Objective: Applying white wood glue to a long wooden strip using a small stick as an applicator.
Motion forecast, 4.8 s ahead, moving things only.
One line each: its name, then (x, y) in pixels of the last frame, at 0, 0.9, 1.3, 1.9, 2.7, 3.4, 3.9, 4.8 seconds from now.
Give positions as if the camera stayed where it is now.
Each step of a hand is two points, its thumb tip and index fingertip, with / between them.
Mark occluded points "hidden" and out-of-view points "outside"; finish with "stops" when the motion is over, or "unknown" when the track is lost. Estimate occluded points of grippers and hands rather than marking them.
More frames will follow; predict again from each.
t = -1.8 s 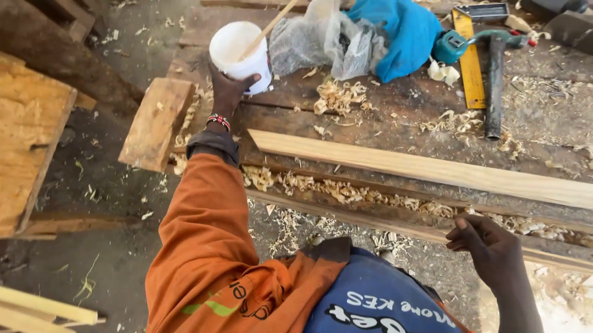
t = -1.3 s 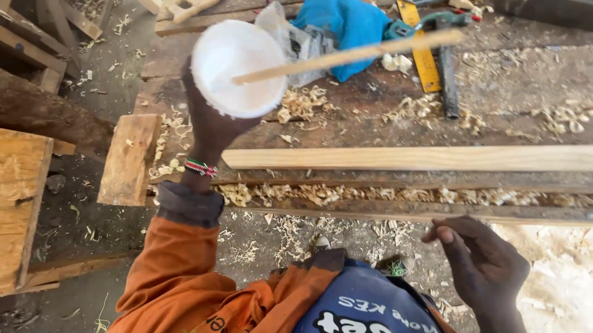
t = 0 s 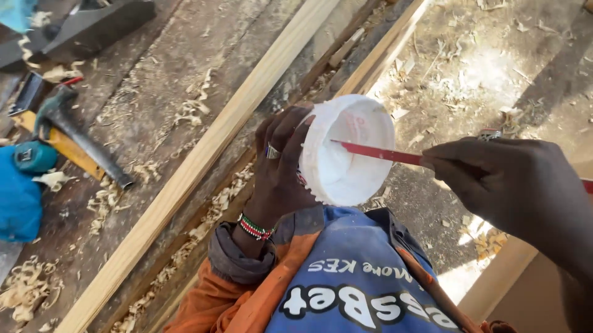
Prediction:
white plastic glue tub: (345, 151) outside outside outside outside outside outside outside
thin red applicator stick: (459, 167) outside outside outside outside outside outside outside
left hand: (344, 172)/(309, 123) outside outside outside outside outside outside outside
right hand: (437, 166)/(430, 154) outside/(572, 19) outside outside outside outside outside outside

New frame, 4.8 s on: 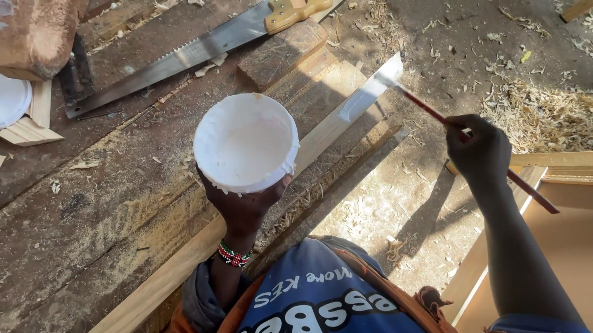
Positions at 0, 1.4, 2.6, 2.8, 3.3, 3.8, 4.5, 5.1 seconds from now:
white plastic glue tub: (246, 144) (253, 146) (230, 168) (198, 183) (170, 194) (159, 210) (175, 203) (171, 214)
thin red applicator stick: (468, 142) (432, 173) (404, 207) (444, 178) (409, 205) (416, 194) (389, 221) (378, 232)
left hand: (286, 182)/(206, 147) (289, 184)/(216, 144) (277, 225)/(185, 194) (263, 236)/(159, 220) (235, 230)/(191, 241) (226, 251)/(110, 264) (229, 248)/(128, 235) (216, 253)/(128, 221)
right hand: (450, 125)/(447, 124) (418, 167)/(415, 161) (392, 192)/(383, 191) (431, 166)/(426, 161) (398, 192)/(390, 186) (400, 178)/(395, 173) (382, 212)/(375, 210) (367, 222)/(363, 218)

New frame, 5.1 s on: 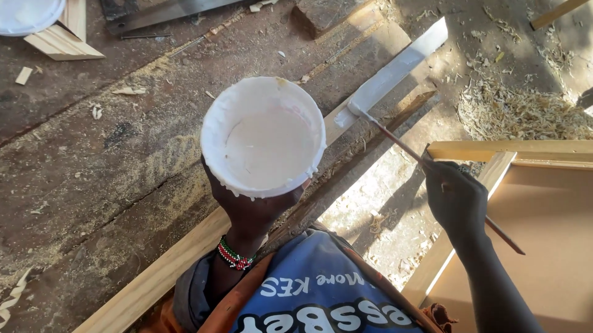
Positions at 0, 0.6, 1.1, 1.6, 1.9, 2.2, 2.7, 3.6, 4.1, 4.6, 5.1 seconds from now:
white plastic glue tub: (263, 138) (260, 135) (259, 133) (243, 131) (241, 129) (242, 125) (241, 131) (231, 139) stops
thin red applicator stick: (438, 176) (443, 159) (414, 187) (413, 198) (404, 208) (436, 182) (406, 213) (450, 148) (491, 96) (504, 89) (501, 104)
left hand: (304, 181)/(219, 141) (303, 180)/(215, 139) (299, 177)/(210, 142) (260, 184)/(195, 166) (256, 186)/(189, 173) (253, 191)/(183, 183) (295, 179)/(205, 176) (290, 178)/(194, 181) (292, 169)/(198, 166) (291, 177)/(198, 169) (291, 179)/(196, 169)
right hand: (427, 167)/(423, 164) (431, 148)/(424, 138) (400, 180)/(391, 175) (402, 192)/(392, 187) (394, 205)/(381, 199) (424, 178)/(417, 169) (397, 207)/(386, 200) (445, 141)/(441, 133) (486, 83)/(483, 74) (495, 78)/(494, 69) (486, 94)/(484, 87)

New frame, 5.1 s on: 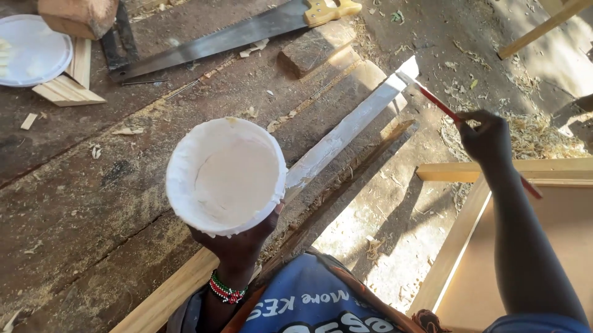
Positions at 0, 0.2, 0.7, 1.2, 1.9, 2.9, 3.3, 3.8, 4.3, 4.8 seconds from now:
white plastic glue tub: (226, 177) (228, 178) (230, 180) (230, 178) (186, 174) (122, 223) (142, 239) (142, 260) (213, 306) (210, 321)
thin red applicator stick: (470, 132) (461, 154) (461, 152) (420, 191) (389, 240) (367, 274) (387, 243) (357, 287) outside outside
left hand: (280, 210)/(189, 206) (279, 209)/(188, 194) (281, 211)/(190, 189) (280, 211)/(182, 201) (262, 214)/(157, 218) (214, 246)/(74, 296) (219, 253)/(87, 267) (205, 296)/(69, 268) (247, 331)/(132, 303) outside/(135, 310)
right hand: (455, 124)/(453, 118) (451, 146)/(445, 140) (451, 138)/(448, 133) (409, 184)/(404, 182) (379, 232)/(371, 229) (360, 264)/(347, 261) (375, 238)/(370, 231) (349, 265)/(342, 253) outside outside

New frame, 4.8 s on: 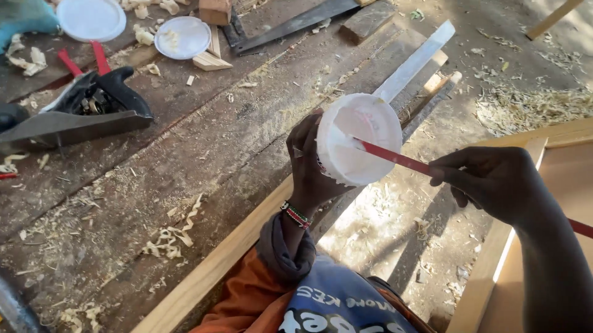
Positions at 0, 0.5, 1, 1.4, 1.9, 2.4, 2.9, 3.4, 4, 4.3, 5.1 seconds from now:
white plastic glue tub: (359, 140) (360, 135) (343, 126) (340, 128) (321, 122) (314, 121) (305, 119) (300, 119) (288, 118) (284, 117) (292, 117)
thin red applicator stick: (474, 186) (478, 203) (468, 215) (458, 208) (452, 209) (454, 198) (429, 199) (435, 198) (427, 191) (425, 191) (449, 161)
left hand: (369, 168)/(322, 122) (376, 171)/(323, 120) (366, 165)/(303, 117) (361, 167)/(299, 117) (343, 159)/(280, 116) (340, 155)/(275, 116) (333, 152)/(267, 118) (330, 150)/(261, 118) (319, 147)/(253, 122) (319, 145)/(251, 122) (330, 148)/(254, 120)
right hand: (438, 173)/(435, 169) (466, 197)/(459, 202) (457, 206)/(450, 213) (450, 196)/(443, 205) (445, 199)/(441, 207) (450, 189)/(444, 193) (410, 187)/(408, 180) (417, 187)/(410, 178) (418, 185)/(409, 177) (419, 188)/(410, 183) (435, 149)/(428, 141)

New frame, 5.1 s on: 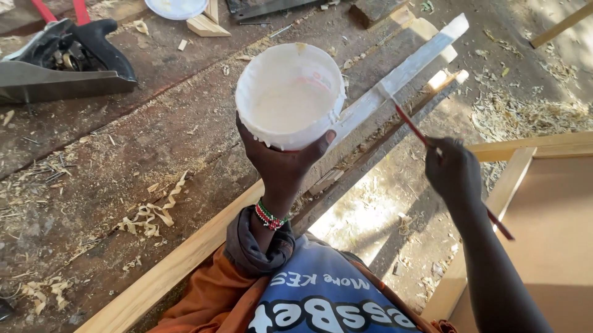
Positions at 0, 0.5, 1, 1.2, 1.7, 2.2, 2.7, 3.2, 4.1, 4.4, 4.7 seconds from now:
white plastic glue tub: (290, 97) (279, 93) (194, 101) (170, 107) (171, 116) (169, 121) (171, 129) (172, 129) (177, 136) stops
thin red applicator stick: (445, 161) (412, 198) (430, 184) (405, 207) (394, 208) (409, 204) (375, 232) (399, 205) (376, 230) (385, 228) (363, 243)
left hand: (329, 135)/(248, 96) (324, 145)/(238, 103) (256, 149)/(158, 117) (233, 146)/(137, 121) (230, 151)/(147, 126) (226, 150)/(141, 128) (227, 148)/(147, 125) (228, 149)/(148, 128) (227, 150)/(146, 129) stops
right hand: (433, 147)/(426, 139) (406, 184)/(392, 179) (421, 171)/(411, 164) (400, 199)/(388, 193) (388, 200)/(378, 192) (401, 197)/(393, 186) (369, 229)/(360, 225) (393, 198)/(384, 188) (373, 225)/(364, 220) (384, 225)/(373, 219) (365, 237)/(350, 231)

